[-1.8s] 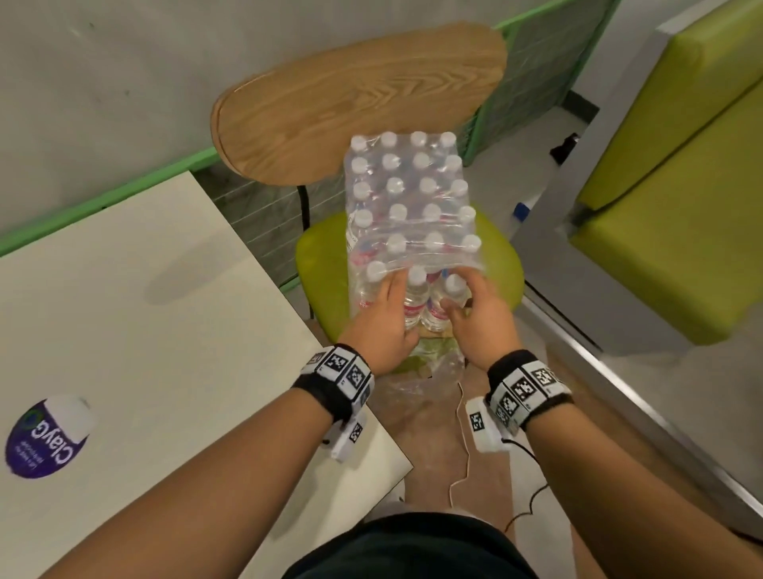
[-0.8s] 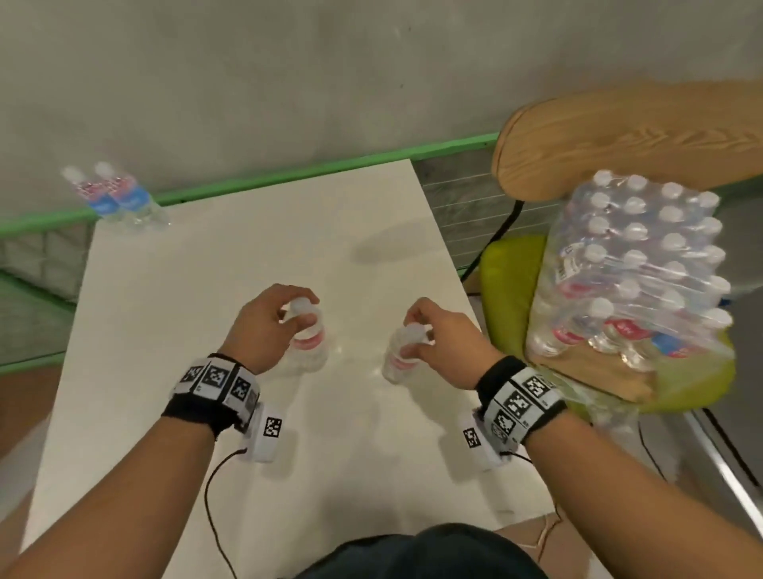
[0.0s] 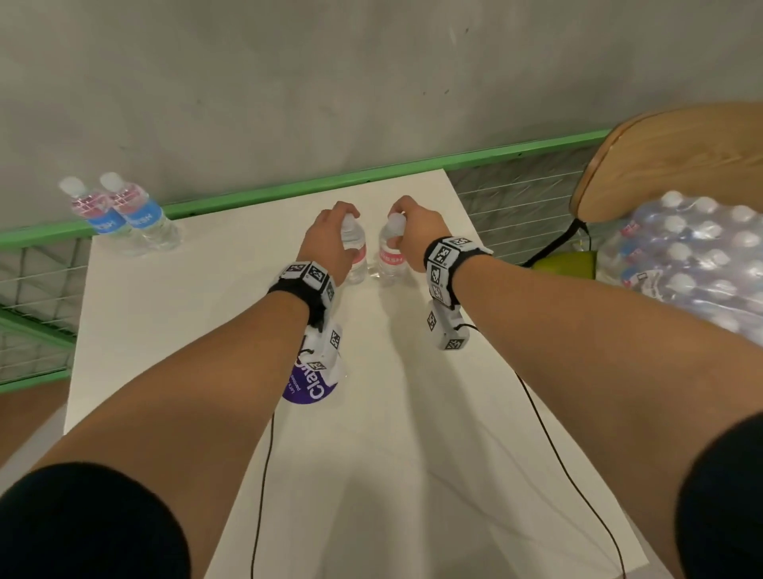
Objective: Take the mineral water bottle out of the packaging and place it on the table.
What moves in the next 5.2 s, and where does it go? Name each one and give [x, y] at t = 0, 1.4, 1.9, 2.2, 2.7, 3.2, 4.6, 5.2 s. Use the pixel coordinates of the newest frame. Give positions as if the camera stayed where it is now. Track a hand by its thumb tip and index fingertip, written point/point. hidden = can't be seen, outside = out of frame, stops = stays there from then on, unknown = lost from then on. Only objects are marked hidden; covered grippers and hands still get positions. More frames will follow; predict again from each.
small water bottle: [353, 248] [340, 203] stops
small water bottle: [657, 355] [657, 355] [664, 347] [662, 356] [647, 407] [409, 341] [366, 239] [365, 240]
small water bottle: outside outside outside outside outside [557, 400] [424, 225] [430, 225]
left hand: [353, 253]/[357, 219] [690, 427]/[720, 376] [726, 376]/[727, 348] [712, 378]/[733, 355] [681, 415]/[695, 385] [429, 349]/[440, 326] [372, 233]/[366, 207] [572, 355]/[586, 349]
right hand: [398, 240]/[395, 217] [751, 418]/outside [750, 354]/[758, 374] [751, 387]/[762, 373] outside [551, 392]/[552, 370] [429, 213]/[434, 195] [619, 381]/[615, 372]

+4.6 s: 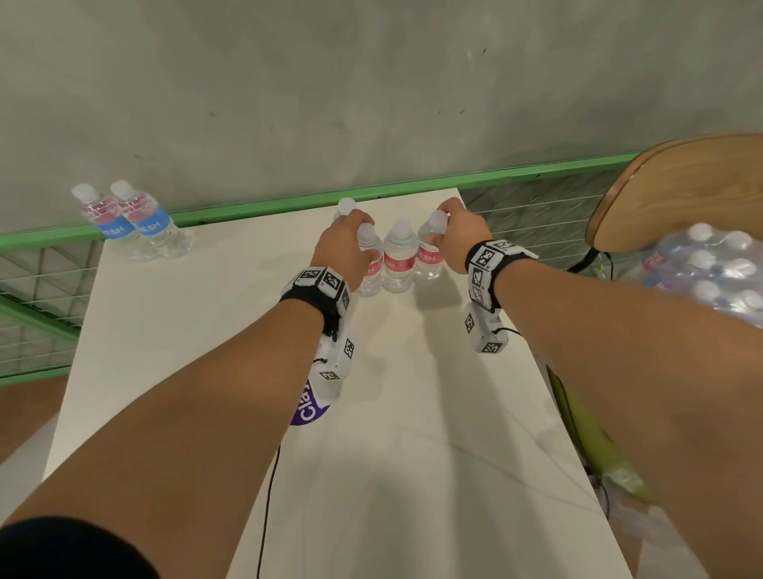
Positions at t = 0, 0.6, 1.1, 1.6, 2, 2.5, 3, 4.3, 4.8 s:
small water bottle: [741, 397] [741, 397] [741, 397] [742, 403] [745, 409] [747, 484] [459, 395] [341, 256] [339, 255]
small water bottle: outside outside outside outside outside outside [575, 439] [396, 265] [396, 260]
left hand: [374, 252]/[370, 226] [579, 403]/[595, 397] [714, 455]/[677, 418] outside/[713, 425] [759, 428]/[727, 436] [747, 515]/outside [478, 392]/[450, 366] [351, 258]/[336, 236] [352, 260]/[335, 227]
right hand: [435, 235]/[442, 217] [632, 435]/[628, 424] outside outside [759, 431]/outside outside [582, 453]/[591, 405] [388, 268]/[400, 235] [381, 269]/[395, 234]

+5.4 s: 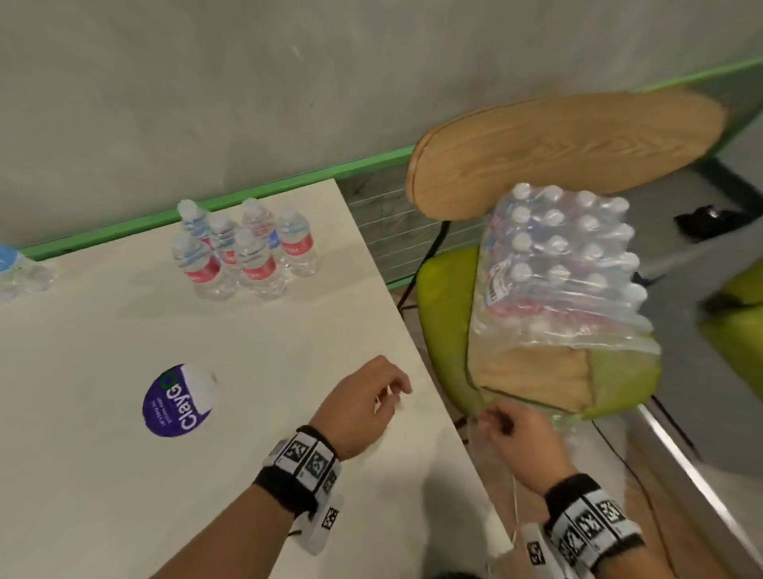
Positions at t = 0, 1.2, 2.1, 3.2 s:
small water bottle: hidden [550, 308] [487, 393] [224, 291]
small water bottle: hidden [582, 335] [551, 395] [281, 282]
left hand: [394, 396]/[410, 391] [555, 323]/[543, 323] [494, 375]/[492, 356] [217, 280]/[214, 264]
right hand: [485, 430]/[480, 429] [579, 335]/[589, 319] [562, 373]/[575, 365] [269, 277]/[273, 263]

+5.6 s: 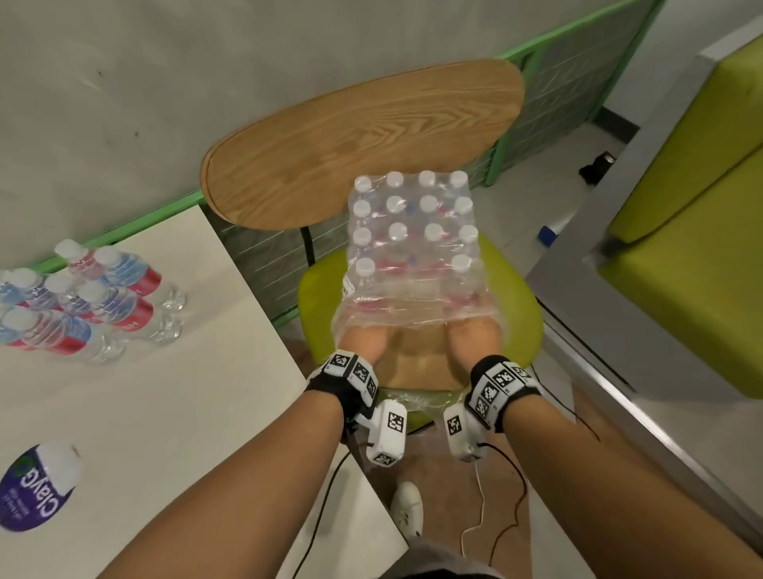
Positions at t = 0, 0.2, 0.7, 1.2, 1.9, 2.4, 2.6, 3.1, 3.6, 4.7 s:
small water bottle: [364, 289] [365, 289] [377, 387] [144, 457] [87, 360] [97, 329] [97, 325] [88, 325] stops
small water bottle: [461, 286] [458, 288] [443, 379] [270, 431] [173, 321] [169, 288] stops
small water bottle: [397, 245] [397, 245] [397, 245] hidden hidden hidden hidden hidden hidden [397, 278]
small water bottle: [432, 245] [432, 245] [432, 245] hidden hidden hidden hidden hidden hidden [442, 280]
left hand: [374, 324]/[383, 336] [372, 326]/[370, 330] [388, 345]/[402, 369] [153, 444]/[157, 418] [95, 363]/[67, 339] [104, 338]/[73, 314] [104, 338]/[74, 313] [66, 353]/[26, 312] [334, 423]/[342, 424] [394, 300]/[389, 310]
right hand: [461, 320]/[450, 324] [463, 321]/[450, 326] [422, 338]/[422, 347] [243, 414]/[264, 389] [175, 325]/[177, 297] [172, 289]/[178, 268] [176, 286]/[180, 264] [158, 308]/[180, 258] [337, 433]/[340, 432] [416, 288]/[414, 298]

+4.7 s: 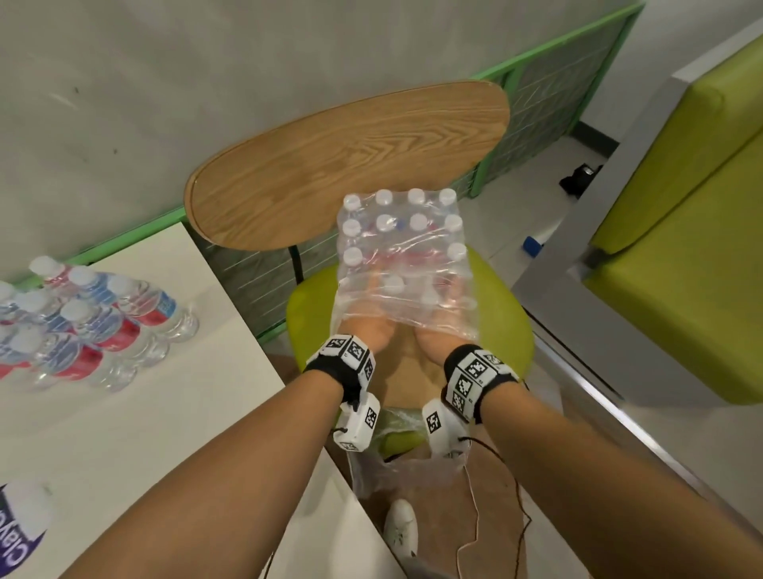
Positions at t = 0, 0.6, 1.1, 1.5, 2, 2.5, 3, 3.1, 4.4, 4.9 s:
small water bottle: [389, 296] [388, 390] [162, 493] outside outside [3, 406] stops
small water bottle: [434, 298] [426, 380] [240, 473] [97, 442] [58, 400] [63, 394] [70, 394] stops
small water bottle: [352, 270] [352, 270] hidden hidden hidden hidden hidden hidden [366, 281] [373, 388]
small water bottle: [455, 265] [455, 265] hidden hidden hidden hidden hidden hidden [440, 281] [432, 388]
left hand: [386, 319]/[381, 329] [385, 409]/[403, 375] [160, 474]/[157, 448] outside outside outside [139, 490]/[151, 481] [233, 492]/[247, 482] [366, 312]/[369, 321] [390, 341]/[395, 363]
right hand: [409, 308]/[406, 317] [413, 400]/[417, 360] [204, 448]/[225, 423] [53, 464]/[82, 419] [14, 416]/[33, 376] [16, 415]/[39, 365] [227, 440]/[227, 440] [317, 433]/[314, 435] [437, 327]/[438, 333] [434, 346]/[416, 362]

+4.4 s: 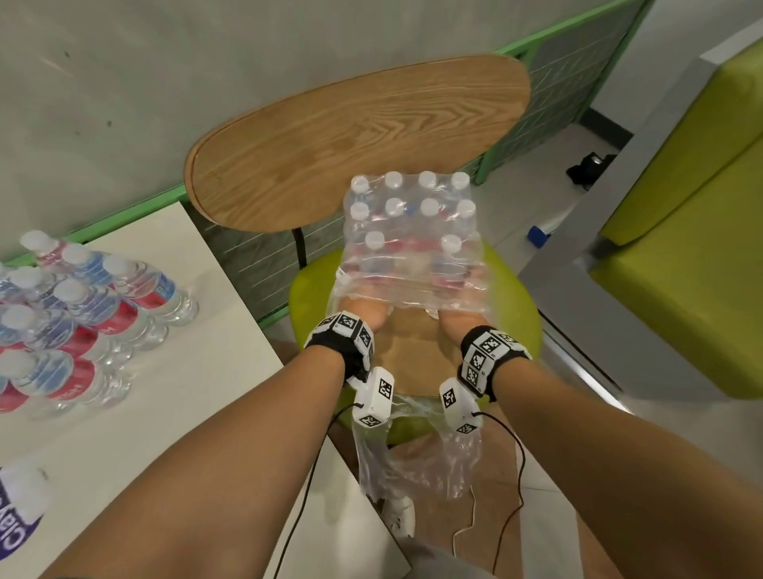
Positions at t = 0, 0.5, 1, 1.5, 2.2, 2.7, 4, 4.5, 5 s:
small water bottle: [373, 267] [381, 378] [178, 489] outside outside outside hidden hidden [32, 429]
small water bottle: [451, 269] [441, 379] [313, 482] [93, 479] [98, 367] [90, 375] [122, 365] stops
small water bottle: [395, 222] [395, 222] [395, 222] [395, 222] [395, 222] [395, 222] [395, 222] [399, 270] [391, 365]
small water bottle: [429, 222] [429, 222] [429, 222] [429, 222] [429, 222] [429, 222] [429, 222] [434, 279] [438, 331]
left hand: [373, 299]/[375, 309] [398, 330]/[402, 352] [226, 506]/[215, 457] [51, 497]/[0, 470] [41, 435]/outside [42, 452]/outside [396, 283]/[405, 294] [398, 286]/[392, 295] [392, 381]/[408, 355]
right hand: [446, 316]/[446, 322] [444, 335]/[424, 352] [298, 477]/[315, 430] [100, 498]/[96, 432] [91, 382]/[97, 338] [81, 407]/[84, 335] [414, 270]/[409, 278] unknown

